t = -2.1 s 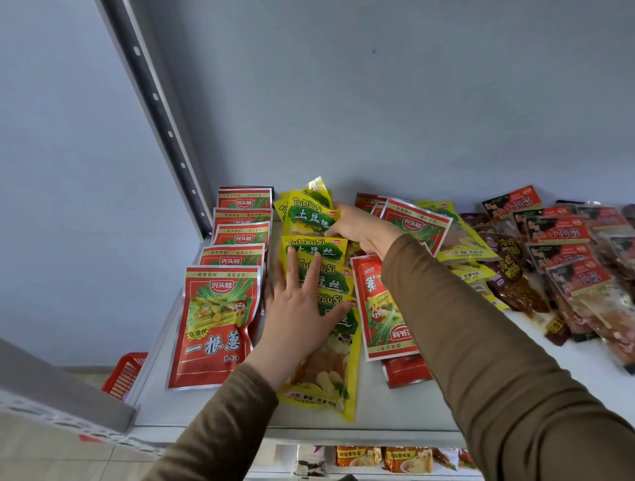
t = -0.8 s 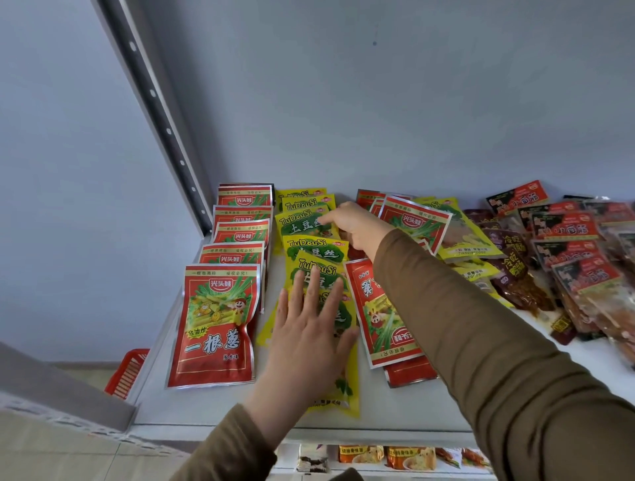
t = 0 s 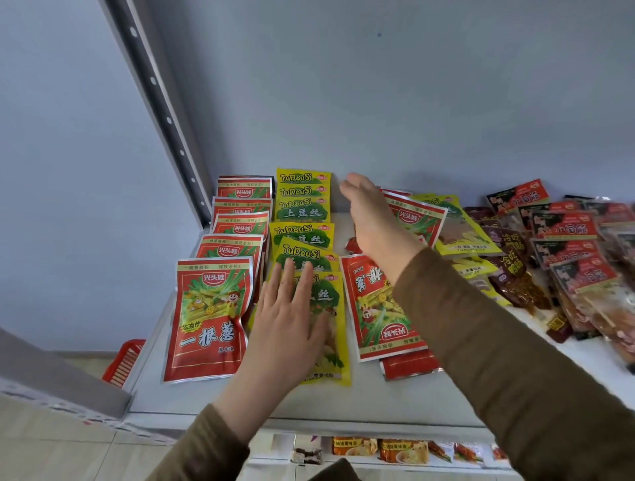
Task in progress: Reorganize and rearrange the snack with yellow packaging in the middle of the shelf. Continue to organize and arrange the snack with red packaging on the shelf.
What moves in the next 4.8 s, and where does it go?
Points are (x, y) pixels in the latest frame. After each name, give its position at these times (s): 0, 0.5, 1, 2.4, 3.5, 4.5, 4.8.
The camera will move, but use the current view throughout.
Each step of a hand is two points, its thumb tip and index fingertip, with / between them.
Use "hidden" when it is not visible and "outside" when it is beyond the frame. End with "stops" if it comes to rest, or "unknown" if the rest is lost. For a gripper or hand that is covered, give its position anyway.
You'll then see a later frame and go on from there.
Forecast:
red and green snack packet: (209, 318) (209, 318) (209, 318) (215, 327) (224, 319) stops
bunch of red and green snack packets: (380, 305) (380, 305) (380, 305) (380, 305) (405, 303) (389, 313) (388, 310)
left hand: (326, 303)/(306, 255) (335, 326)/(299, 277) (323, 330)/(291, 278) (259, 334)/(253, 289) (463, 300)/(432, 256) (446, 318)/(423, 274) (453, 317)/(430, 294)
right hand: (338, 183)/(347, 178) (342, 268)/(347, 240) (330, 286)/(327, 253) (295, 313)/(300, 277) (470, 265)/(450, 244) (411, 247)/(422, 241) (396, 254)/(409, 242)

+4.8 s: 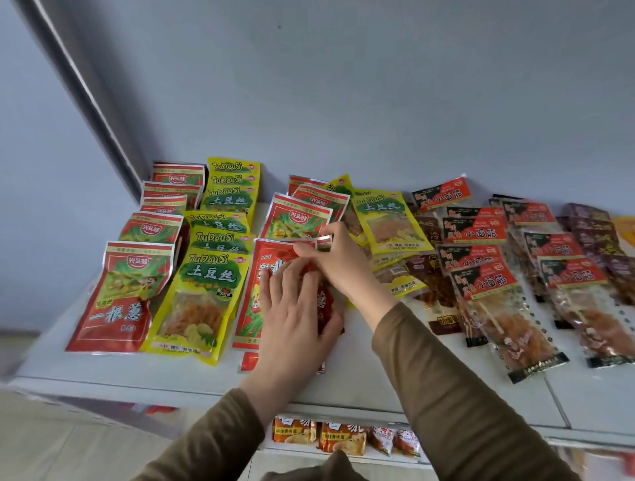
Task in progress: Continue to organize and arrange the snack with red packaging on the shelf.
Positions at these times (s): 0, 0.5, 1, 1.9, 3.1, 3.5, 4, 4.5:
bunch of red and green snack packets: (281, 295) (312, 259) (311, 259) (341, 285) (323, 287) (320, 285) (323, 273) (327, 267)
left hand: (337, 303)/(320, 281) (295, 239)/(270, 228) (308, 268)/(297, 250) (292, 264)/(290, 247) (284, 243)/(283, 242) (290, 248)/(284, 235) (281, 243)/(277, 231) (269, 235)/(279, 243)
right hand: (294, 242)/(318, 232) (340, 212)/(351, 183) (333, 221)/(380, 191) (352, 255)/(354, 243) (336, 257)/(336, 255) (337, 253)/(337, 251) (363, 237)/(363, 236) (362, 222)/(364, 225)

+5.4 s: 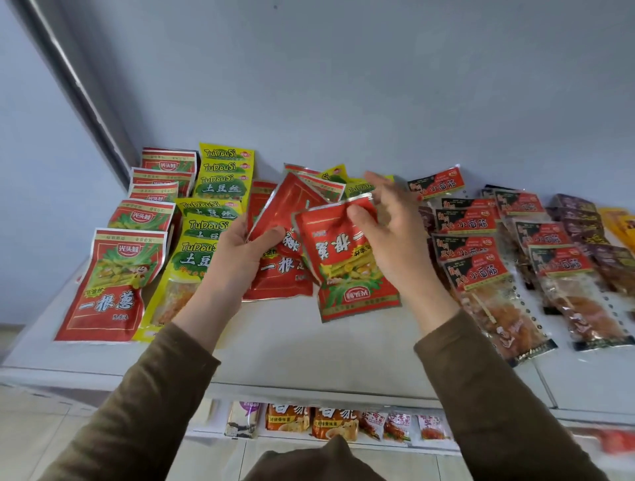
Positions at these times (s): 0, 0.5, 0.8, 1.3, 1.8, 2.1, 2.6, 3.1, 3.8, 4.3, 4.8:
bunch of red and green snack packets: (322, 253) (315, 273) (312, 279) (308, 280) (320, 257) (312, 255) (306, 256) (299, 253) (306, 273) (309, 287) (305, 294)
left hand: (285, 225)/(278, 215) (265, 200)/(278, 205) (305, 238)/(279, 208) (301, 238)/(285, 211) (266, 212)/(284, 219) (257, 221)/(275, 224) (267, 211)/(301, 228) (301, 249)/(295, 235) (259, 222)/(278, 238) (280, 219)/(283, 218) (310, 271)/(286, 232)
right hand: (351, 202)/(357, 181) (333, 233)/(340, 240) (329, 239)/(337, 246) (321, 242)/(338, 230) (340, 229)/(333, 219) (324, 234)/(303, 230) (271, 284)/(274, 293) (282, 259)/(353, 197) (334, 238)/(333, 222) (330, 252)/(330, 252) (307, 254)/(339, 220)

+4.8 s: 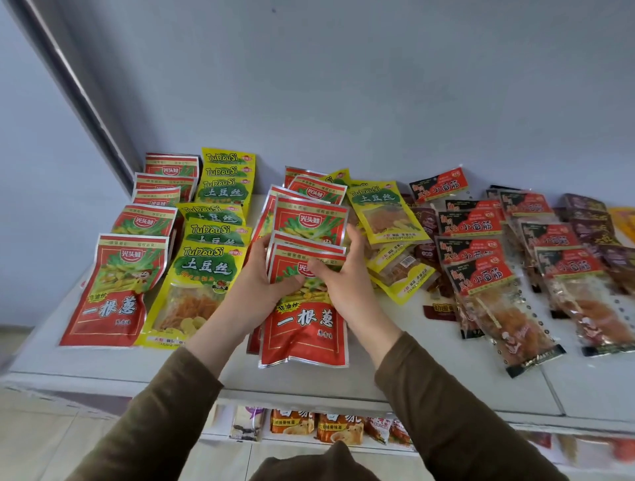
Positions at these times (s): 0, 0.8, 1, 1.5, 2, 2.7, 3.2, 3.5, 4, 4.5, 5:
bunch of red and green snack packets: (306, 298) (289, 291) (289, 292) (285, 299) (285, 299) (285, 299) (285, 299) (285, 299) (283, 321) (282, 292) (278, 293)
red and green snack packets: (312, 188) (293, 183) (289, 183) (291, 182) (298, 182) (293, 175) (288, 182) (290, 173) stops
left hand: (310, 275)/(286, 235) (331, 327)/(305, 261) (335, 328)/(304, 258) (292, 225)/(272, 195) (290, 185)/(280, 180) (285, 194)/(281, 192) (276, 178)/(266, 157) (327, 309)/(318, 243) (332, 372)/(317, 292) (321, 324)/(312, 260) (314, 316)/(305, 259)
right hand: (307, 258)/(340, 223) (314, 184)/(308, 193) (323, 180)/(308, 203) (328, 175)/(310, 193) (311, 183)/(310, 190) (305, 180)/(303, 175) (316, 164)/(310, 176) (304, 205)/(318, 190) (296, 213)/(308, 197) (300, 214)/(315, 178) (307, 202)/(321, 182)

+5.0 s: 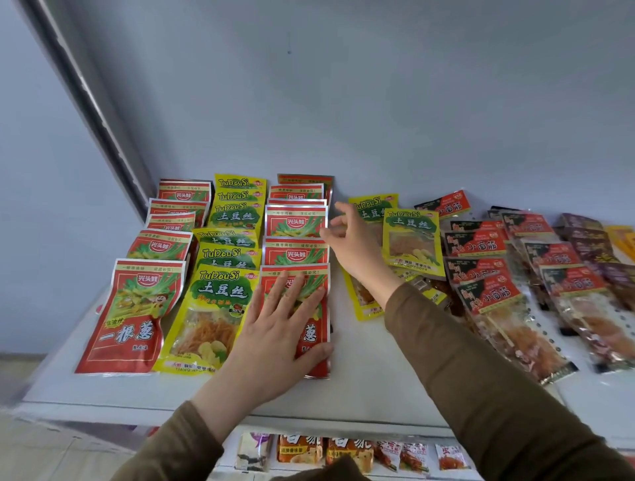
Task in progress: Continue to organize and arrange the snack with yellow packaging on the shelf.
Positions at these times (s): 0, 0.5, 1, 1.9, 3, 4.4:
yellow potato snack packets: (412, 242) (413, 240) (409, 239) (381, 221) (386, 224) (367, 218)
yellow potato snack packets: (368, 294) (383, 281) (362, 275) (364, 272) (363, 272) (376, 312)
left hand: (332, 338)/(321, 281) (437, 341)/(424, 287) (376, 316)/(398, 286) (392, 286)/(343, 239) (357, 282)/(325, 237) (415, 311)/(392, 270)
right hand: (319, 225)/(332, 206) (395, 251)/(403, 223) (393, 261)/(381, 227) (380, 219)/(400, 193) (390, 225)/(413, 194) (385, 222)/(385, 223)

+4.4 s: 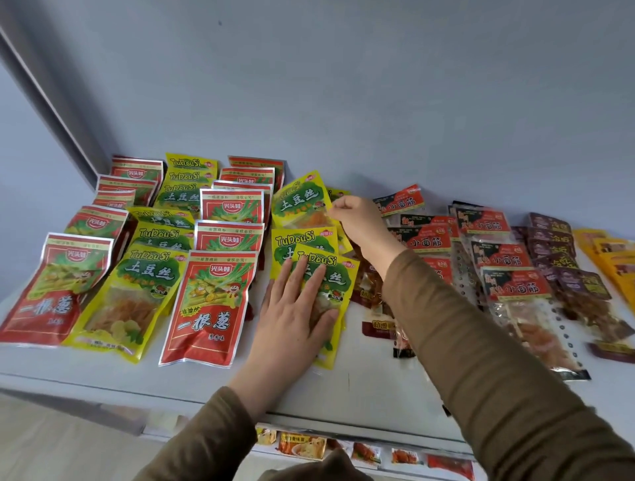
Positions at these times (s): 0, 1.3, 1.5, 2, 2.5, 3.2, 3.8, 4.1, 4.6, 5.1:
yellow potato snack packets: (310, 303) (307, 326) (308, 327) (312, 321) (309, 311) (314, 325) (305, 318) (303, 315) (297, 320) (292, 318)
left hand: (335, 305)/(321, 261) (333, 326)/(322, 276) (332, 324)/(321, 275) (332, 320)/(323, 270) (330, 308)/(319, 261) (341, 324)/(328, 273) (329, 315)/(313, 269) (328, 310)/(310, 264) (315, 331)/(312, 283) (319, 332)/(316, 287)
right hand: (329, 212)/(327, 212) (323, 199)/(323, 199) (344, 202)/(344, 201) (314, 201)/(328, 202) (342, 193)/(347, 180) (327, 201)/(329, 198) (316, 244)/(328, 249) (314, 259)/(323, 264) (315, 240)/(332, 253) (313, 234)/(322, 239)

